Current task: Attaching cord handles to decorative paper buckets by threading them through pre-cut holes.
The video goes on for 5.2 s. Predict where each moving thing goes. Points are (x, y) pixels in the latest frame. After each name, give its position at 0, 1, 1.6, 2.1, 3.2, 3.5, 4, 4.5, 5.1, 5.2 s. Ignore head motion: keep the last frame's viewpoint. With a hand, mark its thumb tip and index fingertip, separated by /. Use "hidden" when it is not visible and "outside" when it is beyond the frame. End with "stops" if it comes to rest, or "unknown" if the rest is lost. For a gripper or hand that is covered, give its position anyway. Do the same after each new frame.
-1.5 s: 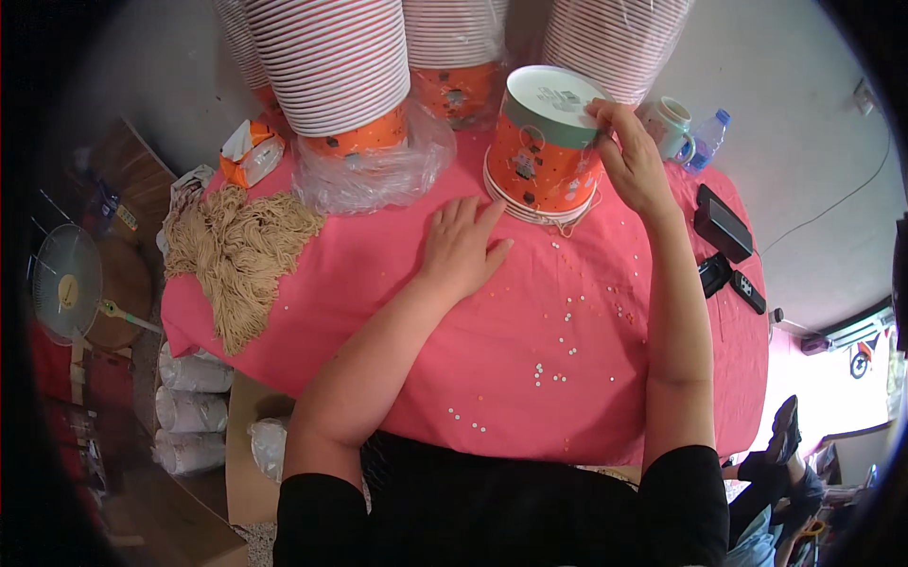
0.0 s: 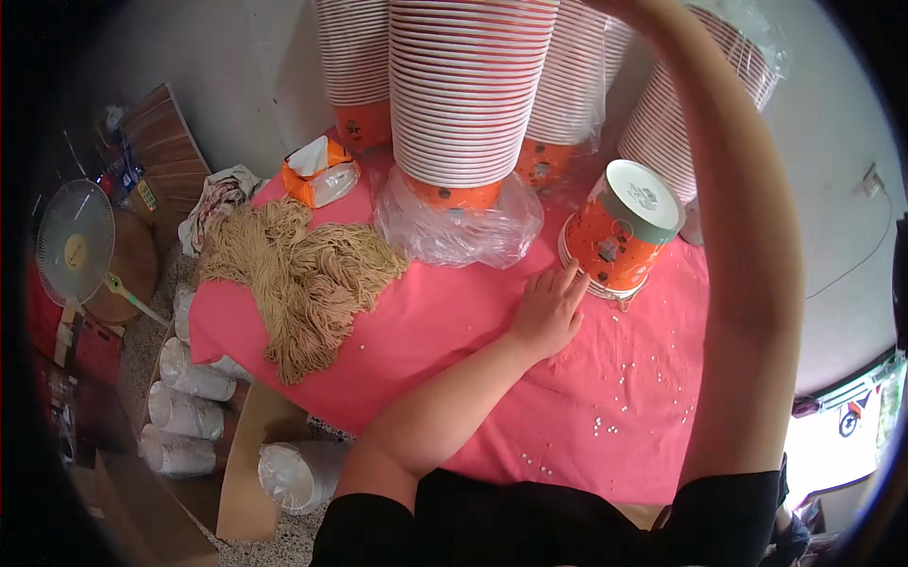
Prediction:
orange Halloween paper bucket: hidden hidden (564, 272) (599, 309) (613, 300) (607, 296) (560, 303) (620, 335) (614, 363) (609, 365)
left hand: (580, 314)/(585, 272) (579, 312)/(585, 270) (506, 225)/(527, 228) (555, 265)/(541, 212) (596, 321)/(552, 204) (559, 315)/(529, 205) (503, 275)/(504, 232) (532, 345)/(553, 230) (530, 291)/(570, 291) (541, 297)/(566, 288)

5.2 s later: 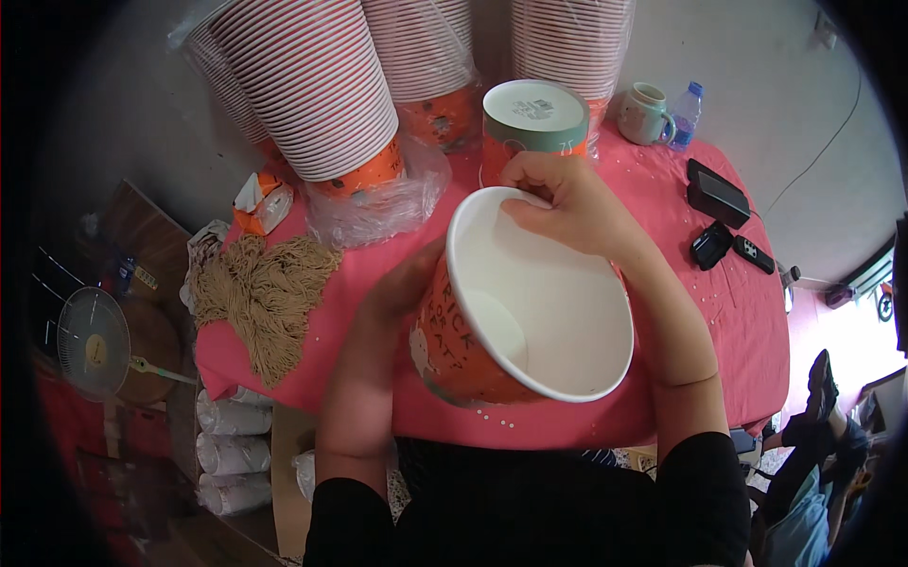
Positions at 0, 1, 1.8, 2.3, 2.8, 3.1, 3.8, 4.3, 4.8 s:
orange Halloween paper bucket: (522, 298) (523, 316) (487, 239) (488, 254) (488, 254) (488, 254) (488, 254) (486, 255) (509, 275)
left hand: (439, 248)/(486, 231) (464, 260)/(498, 241) (399, 203)/(416, 190) (281, 229)/(300, 208) (439, 468)/(477, 450) (416, 366)/(412, 344) (298, 264)/(297, 262) (432, 389)/(429, 378) (449, 339)/(435, 314)
right hand: (513, 206)/(507, 197) (525, 223)/(515, 220) (564, 197)/(529, 157) (548, 219)/(549, 190) (510, 426)/(532, 406) (513, 386)/(522, 375) (547, 323)/(530, 294) (524, 314)/(510, 298) (521, 333)/(506, 315)

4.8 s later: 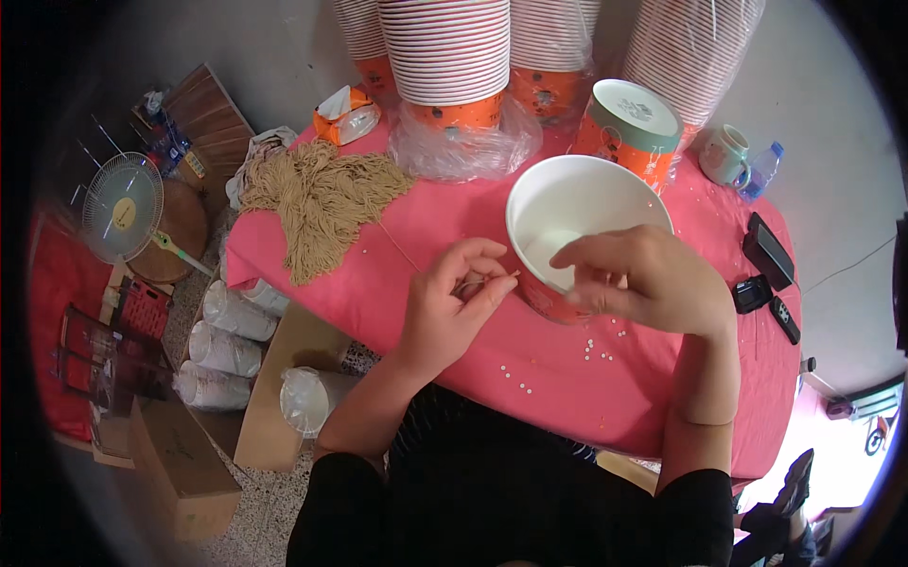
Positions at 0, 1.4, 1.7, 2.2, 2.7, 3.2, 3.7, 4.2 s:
tan twine cord: (409, 258) (412, 265) (514, 262) (567, 246) (570, 257) (577, 249) (581, 229) (571, 237)
left hand: (504, 282)/(500, 252) (525, 270)/(515, 239) (497, 280)/(491, 255) (424, 320)/(445, 309) (480, 296)/(485, 273) (512, 219)/(515, 217) (550, 259)/(553, 245) (535, 241)/(536, 239)
right hand: (581, 290)/(572, 270) (545, 262)/(537, 256) (633, 216)/(630, 204) (778, 175)/(780, 175) (622, 242)/(611, 213) (639, 229)/(637, 228) (613, 221)/(613, 215) (612, 207)/(611, 193)

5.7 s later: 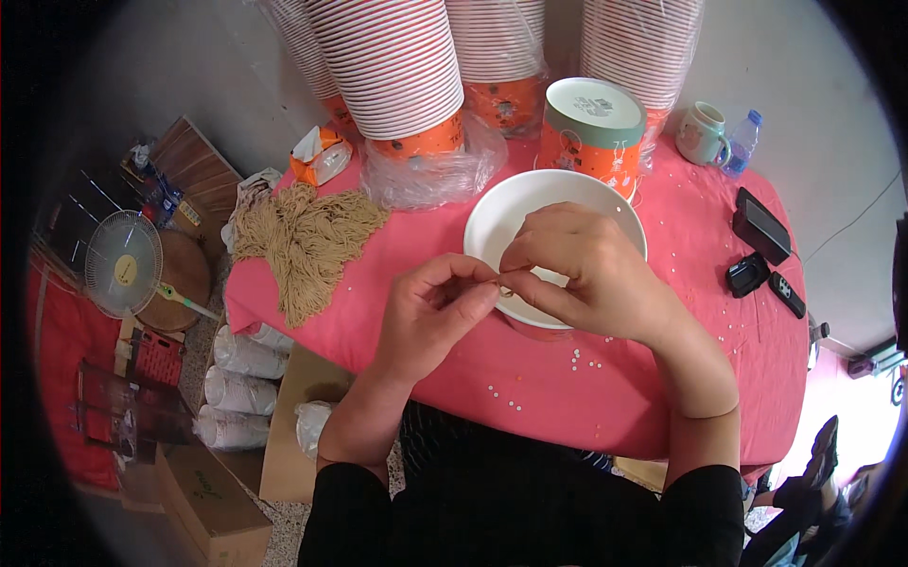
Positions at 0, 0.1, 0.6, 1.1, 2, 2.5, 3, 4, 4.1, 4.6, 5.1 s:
tan twine cord: (506, 289) (506, 288) (512, 296) (506, 292) (493, 281) (517, 278) (507, 261) (503, 250) (506, 252) (546, 217) (560, 203)
left hand: (492, 289)/(495, 278) (493, 292)/(494, 281) (492, 296)/(490, 290) (489, 289)/(486, 281) (468, 270)/(474, 274) (480, 282)/(482, 271) (484, 281)/(482, 270) (494, 262)/(487, 249) (485, 262)/(477, 252) (459, 278)/(452, 272) (446, 286)/(445, 267)
right hand: (515, 285)/(518, 272) (514, 287)/(517, 275) (518, 288)/(514, 285) (512, 289)/(520, 288) (503, 288)/(502, 272) (514, 278)/(518, 273) (528, 272)/(531, 258) (534, 268)/(528, 254) (536, 266)/(528, 249) (588, 231)/(593, 208) (603, 210)/(606, 196)

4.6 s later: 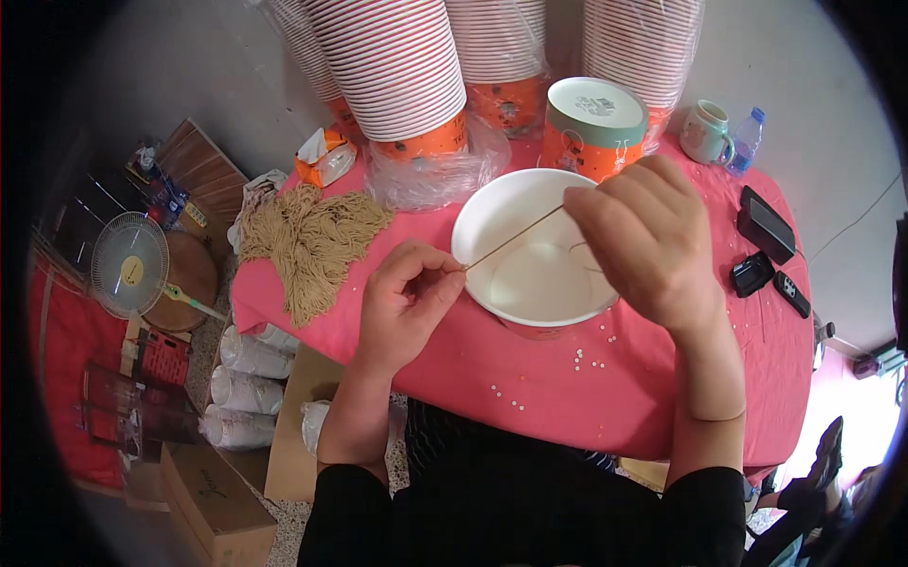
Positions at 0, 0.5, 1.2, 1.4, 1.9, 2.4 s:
orange Halloween paper bucket: (541, 252) (541, 252) (511, 245) (505, 217) (525, 210) (525, 210)
tan twine cord: (546, 217) (559, 203) (601, 150) (589, 164) (587, 214) (582, 192)
left hand: (460, 278)/(454, 272) (448, 286)/(447, 268) (451, 194)/(454, 180) (452, 158)/(449, 151) (542, 266)/(560, 259) (489, 286)/(502, 291)
right hand: (587, 231)/(591, 208) (603, 210)/(604, 196) (671, 159)/(675, 138) (643, 183)/(641, 165) (634, 160)/(621, 146) (655, 121)/(647, 113)

